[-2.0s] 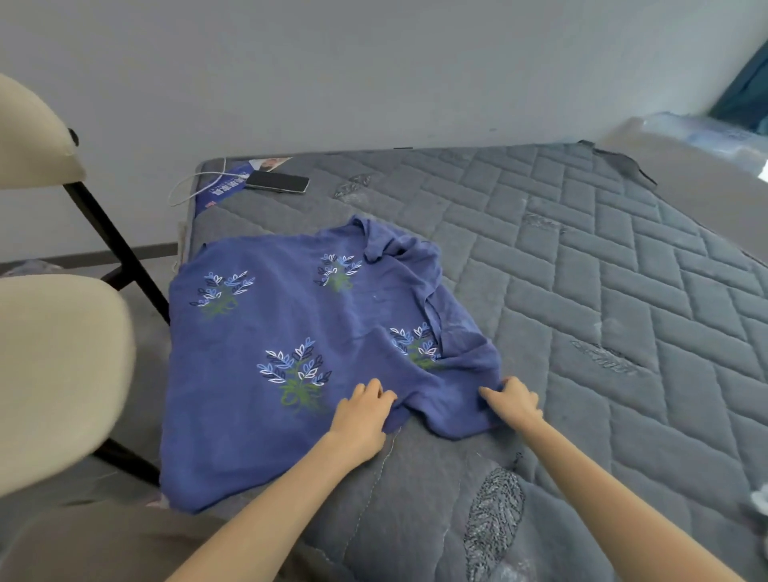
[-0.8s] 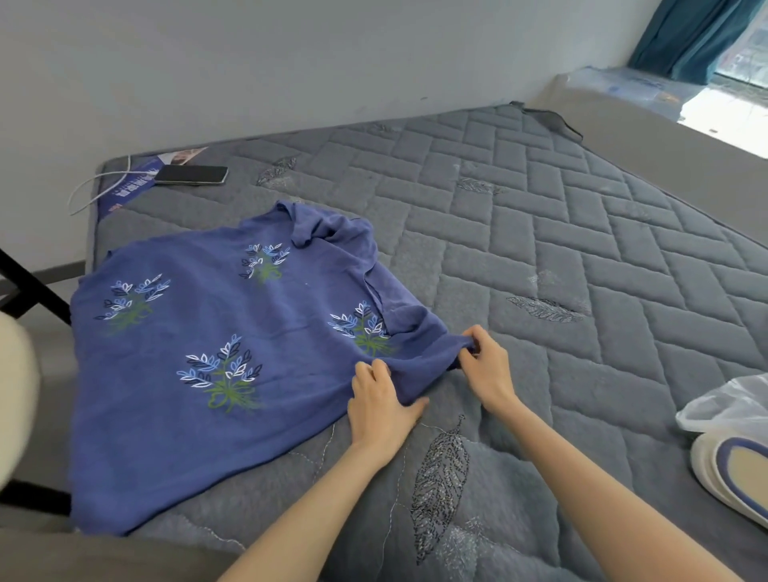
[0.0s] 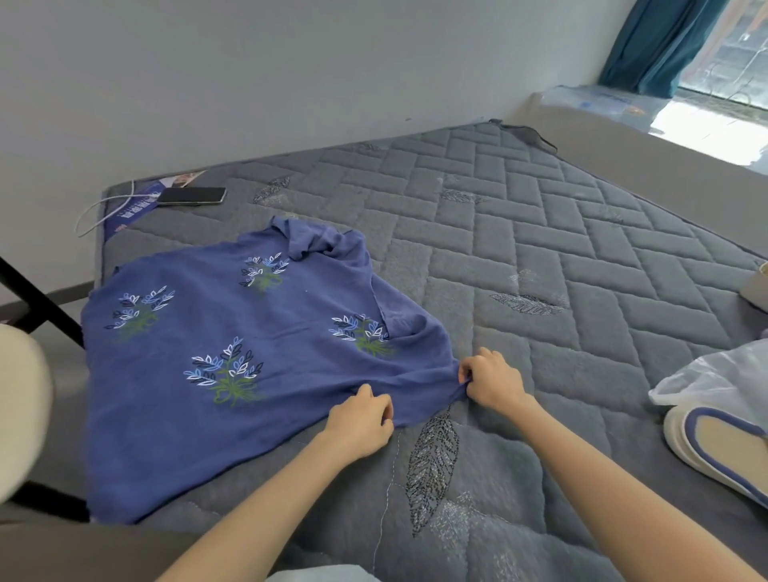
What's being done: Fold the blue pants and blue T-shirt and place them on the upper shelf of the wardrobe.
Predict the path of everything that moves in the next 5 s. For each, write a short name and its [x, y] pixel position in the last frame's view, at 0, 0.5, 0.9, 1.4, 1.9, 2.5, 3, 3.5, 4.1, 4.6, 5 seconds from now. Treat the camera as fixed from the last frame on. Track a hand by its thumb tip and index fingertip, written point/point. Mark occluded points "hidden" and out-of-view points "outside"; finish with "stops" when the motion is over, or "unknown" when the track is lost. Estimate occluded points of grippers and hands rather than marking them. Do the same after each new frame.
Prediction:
blue T-shirt with flower embroidery: [246, 348] [248, 341] [249, 326] [255, 319] [256, 322] [260, 309] [258, 311] [258, 290] [260, 295] stops
left hand: [388, 415]/[385, 412] [343, 356]/[350, 346] [340, 337]/[347, 312] [341, 332]/[345, 305] [309, 294]/[311, 270] [301, 286]/[297, 265] [284, 276]/[272, 257] [294, 267]/[268, 239] [269, 241]/[266, 231] [304, 233]/[300, 217] [273, 237]/[277, 234]
right hand: [473, 378]/[463, 377] [410, 332]/[397, 318] [408, 301]/[408, 300] [441, 296]/[439, 289] [364, 252]/[371, 265] [373, 236]/[368, 235] [311, 241]/[304, 232] [331, 181]/[325, 180] [337, 231]/[347, 245] [326, 263]/[338, 250] [343, 259]/[340, 248]

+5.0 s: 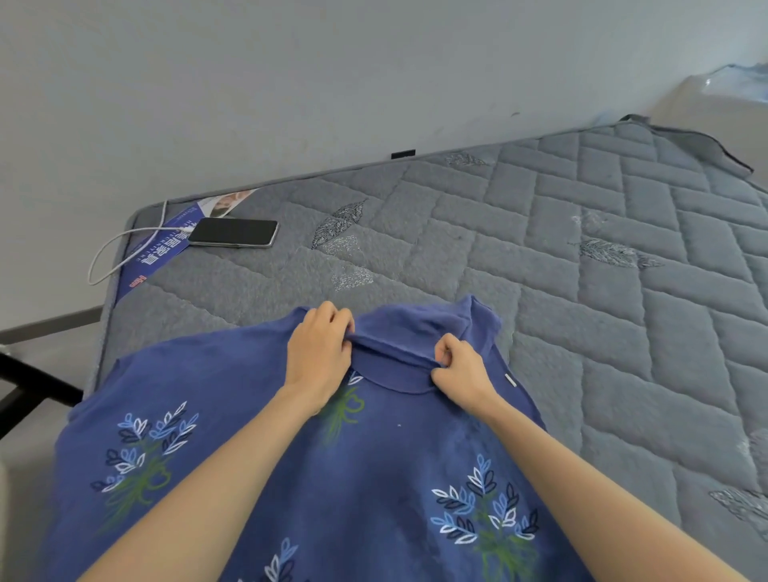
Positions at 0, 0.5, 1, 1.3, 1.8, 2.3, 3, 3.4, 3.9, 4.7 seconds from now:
blue T-shirt with flower embroidery: [312, 456] [313, 476] outside outside outside outside [296, 560] [298, 564] [303, 544] [319, 499]
left hand: [338, 338]/[346, 333] [326, 393]/[340, 364] [435, 550]/[462, 489] outside outside outside outside outside/[419, 532] outside/[492, 494] [570, 513]/[541, 443]
right hand: [443, 376]/[441, 363] [424, 398]/[431, 394] [524, 470]/[512, 472] outside outside [614, 563]/outside [535, 495]/[555, 512] [546, 487]/[566, 458] [565, 466]/[587, 485] [481, 337]/[476, 344]

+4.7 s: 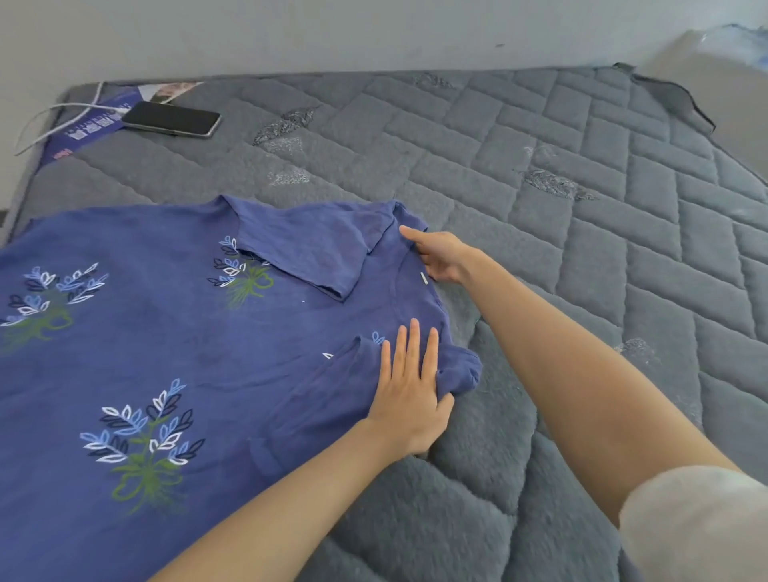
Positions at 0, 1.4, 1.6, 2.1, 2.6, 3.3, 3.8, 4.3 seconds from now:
blue T-shirt with flower embroidery: [210, 348] [121, 414] [119, 413] [125, 416] [98, 420] [132, 403] [154, 403] [154, 408]
left hand: [443, 383]/[428, 323] [163, 509]/[153, 457] [161, 490]/[150, 446] [126, 477]/[101, 488] [284, 457]/[231, 376] [306, 464]/[281, 389] [334, 451]/[317, 383] [261, 465]/[245, 386]
right hand: [397, 234]/[397, 246] [156, 237]/[152, 254] [141, 260]/[129, 248] [189, 275]/[181, 263] [271, 278]/[282, 249] [253, 263]/[255, 229] [313, 242]/[305, 208] [278, 217]/[285, 176]

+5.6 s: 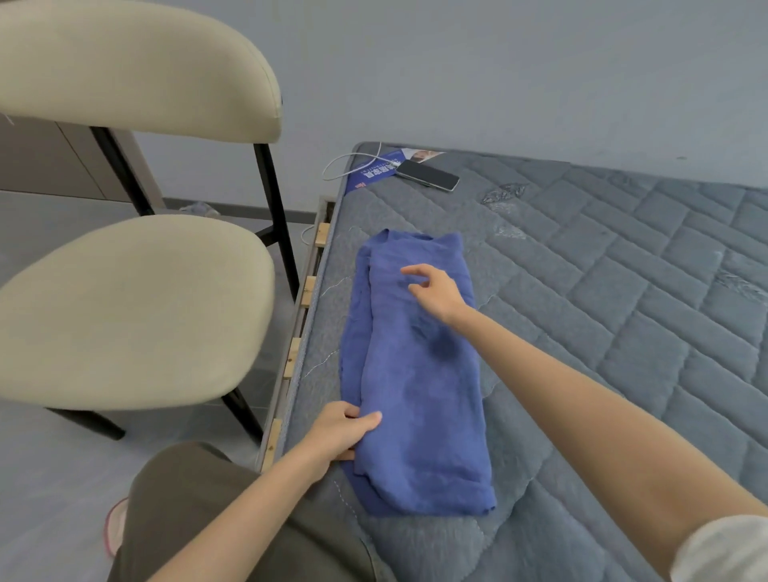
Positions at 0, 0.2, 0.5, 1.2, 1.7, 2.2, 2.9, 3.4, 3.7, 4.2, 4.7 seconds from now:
blue T-shirt with flower embroidery: [414, 372] [413, 372] [415, 372] [411, 362] [407, 347] [407, 349] [412, 363] [415, 366] [421, 361] [428, 303] [491, 229]
left hand: [382, 413]/[376, 425] [361, 427]/[353, 430] [383, 371]/[359, 386] [374, 293]/[363, 310] [376, 257]/[375, 268] [371, 265]/[344, 264] [384, 329]/[378, 328] [392, 381]/[380, 372] [396, 377]/[387, 355] [381, 292]/[382, 274] [447, 89]/[436, 73]
right hand: [418, 288]/[403, 272] [453, 306]/[437, 291] [464, 315]/[451, 297] [452, 308]/[474, 291] [450, 281]/[467, 281] [455, 288]/[461, 300] [446, 340]/[448, 340] [446, 393]/[446, 390] [463, 400]/[453, 369] [486, 307]/[490, 284] [605, 106]/[632, 61]

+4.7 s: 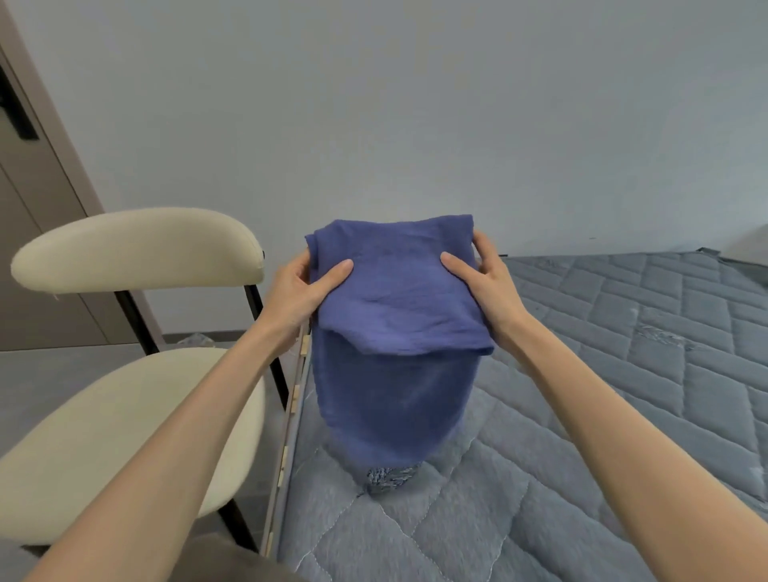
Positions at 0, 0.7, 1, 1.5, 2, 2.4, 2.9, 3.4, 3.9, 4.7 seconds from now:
blue T-shirt with flower embroidery: [396, 330] [408, 445] [411, 431] [414, 455] [413, 469] [411, 474] [410, 474] [315, 410] outside hidden
left hand: [351, 260]/[347, 251] [367, 382]/[358, 354] [366, 369]/[370, 347] [347, 413]/[356, 414] [364, 481]/[359, 447] [377, 427]/[352, 448] [369, 429]/[363, 444] [253, 377]/[254, 384] outside unknown
right hand: [440, 255]/[449, 232] [449, 378]/[439, 361] [452, 371]/[449, 361] [472, 414]/[462, 417] [457, 461]/[470, 440] [441, 431]/[467, 444] [439, 426]/[450, 446] [341, 355]/[353, 363] outside unknown

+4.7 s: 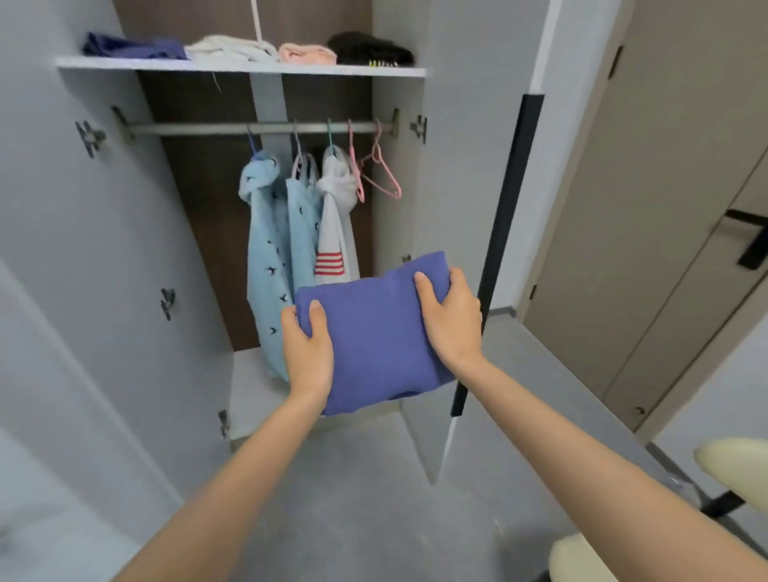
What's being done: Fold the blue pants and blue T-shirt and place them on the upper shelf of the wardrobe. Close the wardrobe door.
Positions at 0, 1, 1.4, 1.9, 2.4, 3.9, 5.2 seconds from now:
blue T-shirt with flower embroidery: [376, 336] [221, 37] [176, 7] outside [137, 13] [138, 24] [138, 24]
left hand: [313, 300]/[319, 315] outside/[140, 12] outside outside outside outside outside
right hand: [421, 272]/[429, 292] outside outside outside outside outside [238, 13]/[222, 3]

